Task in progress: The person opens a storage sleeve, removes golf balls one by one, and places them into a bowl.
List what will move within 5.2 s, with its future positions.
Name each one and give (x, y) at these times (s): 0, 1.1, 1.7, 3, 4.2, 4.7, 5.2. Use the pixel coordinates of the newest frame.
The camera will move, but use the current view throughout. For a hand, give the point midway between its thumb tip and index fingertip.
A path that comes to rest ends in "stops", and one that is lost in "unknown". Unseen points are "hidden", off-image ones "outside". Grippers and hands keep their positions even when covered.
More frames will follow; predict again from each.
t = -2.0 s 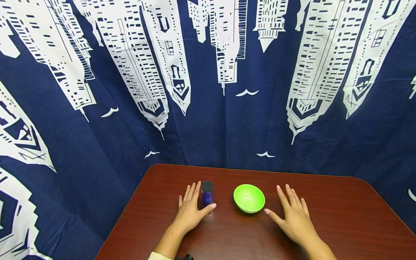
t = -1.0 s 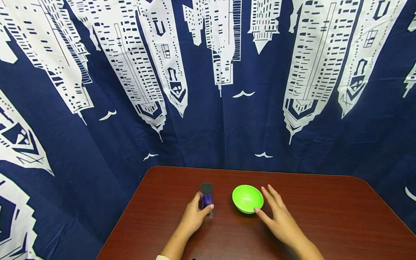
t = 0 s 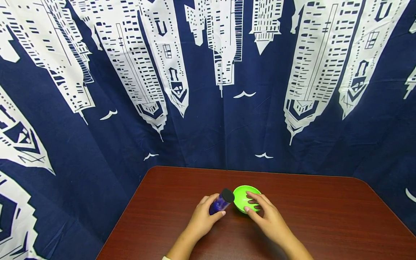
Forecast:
clear plastic tube: (219, 204) (228, 212) (230, 215) (229, 212) (220, 202) stops
black tube cap: (228, 196) (241, 209) (243, 213) (247, 209) (268, 200) (272, 203) (274, 211)
blue golf ball: (223, 201) (234, 211) (234, 214) (236, 210) (223, 195) stops
blue golf ball: (218, 206) (226, 213) (226, 215) (227, 213) (219, 203) stops
blue golf ball: (213, 210) (220, 216) (220, 217) (220, 217) (215, 210) stops
left hand: (228, 203) (236, 213) (236, 215) (235, 212) (226, 199) stops
right hand: (249, 200) (244, 208) (245, 213) (249, 209) (270, 199) (274, 201) (275, 209)

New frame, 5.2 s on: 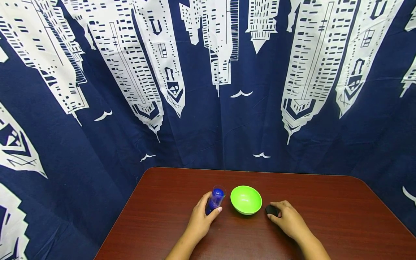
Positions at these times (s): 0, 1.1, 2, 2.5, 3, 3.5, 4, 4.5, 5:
clear plastic tube: (215, 201) (215, 201) (217, 201) (221, 203) (224, 203) stops
blue golf ball: (218, 194) (217, 194) (221, 195) (228, 200) (232, 203) (233, 205) (233, 205) (239, 206) (239, 206)
blue golf ball: (214, 202) (214, 202) (215, 202) (217, 204) (221, 204) (223, 205) (222, 204) (226, 204) (226, 204)
blue golf ball: (211, 209) (210, 209) (209, 208) (211, 208) (214, 206) (212, 200) stops
left hand: (221, 199) (221, 199) (224, 198) (227, 203) stops
right hand: (273, 209) (275, 206) (267, 196) (258, 199) (249, 202) (245, 204) stops

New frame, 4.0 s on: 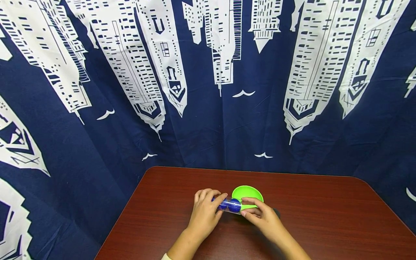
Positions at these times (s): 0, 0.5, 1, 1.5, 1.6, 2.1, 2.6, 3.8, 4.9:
clear plastic tube: (228, 204) (227, 204) (226, 205) (226, 204) (225, 204) (222, 198) stops
blue golf ball: (235, 206) (241, 206) (241, 206) (241, 203) (242, 203) (248, 193) (244, 196) (242, 200) (242, 201)
blue golf ball: (224, 204) (228, 204) (228, 205) (222, 204) (221, 204) (219, 199) stops
right hand: (246, 206) (246, 206) (246, 205) (247, 203) (247, 202) (252, 194) (248, 196) (246, 201) (244, 196)

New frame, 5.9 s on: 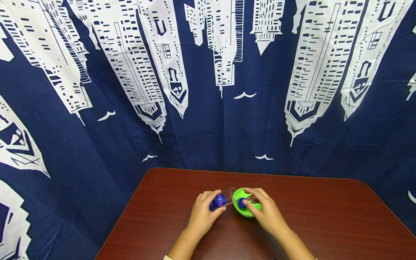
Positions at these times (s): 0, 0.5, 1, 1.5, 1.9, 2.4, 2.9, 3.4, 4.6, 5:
blue golf ball: (220, 200) (220, 202) (222, 202) (222, 202) (221, 201) (225, 201) (238, 205) (239, 204) (242, 200) (249, 197)
blue golf ball: (212, 206) (213, 205) (212, 197) (212, 196) (212, 196) (213, 196) (225, 202) (226, 202) (210, 198) (210, 203)
right hand: (247, 196) (246, 199) (245, 202) (245, 203) (244, 203) (244, 203) (244, 204) (244, 204) (248, 200) (253, 198)

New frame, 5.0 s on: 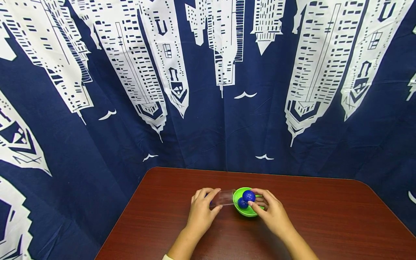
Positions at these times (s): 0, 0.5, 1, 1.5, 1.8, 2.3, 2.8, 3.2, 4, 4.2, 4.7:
blue golf ball: (249, 196) (251, 197) (253, 199) (253, 202) stops

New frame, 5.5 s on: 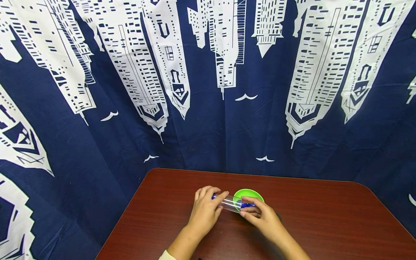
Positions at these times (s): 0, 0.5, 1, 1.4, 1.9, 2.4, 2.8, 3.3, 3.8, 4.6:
clear plastic tube: (228, 203) (228, 203) (228, 204) (228, 204) (227, 204) (224, 201) (222, 200) (219, 201) (220, 205) (219, 206)
blue golf ball: (214, 197) (227, 203) (240, 207) (241, 206) (243, 205) (250, 201) (251, 203) (248, 207) stops
right hand: (245, 205) (245, 206) (245, 207) (245, 206) (247, 205) (254, 202) (254, 202) (251, 207) (250, 208) (248, 210)

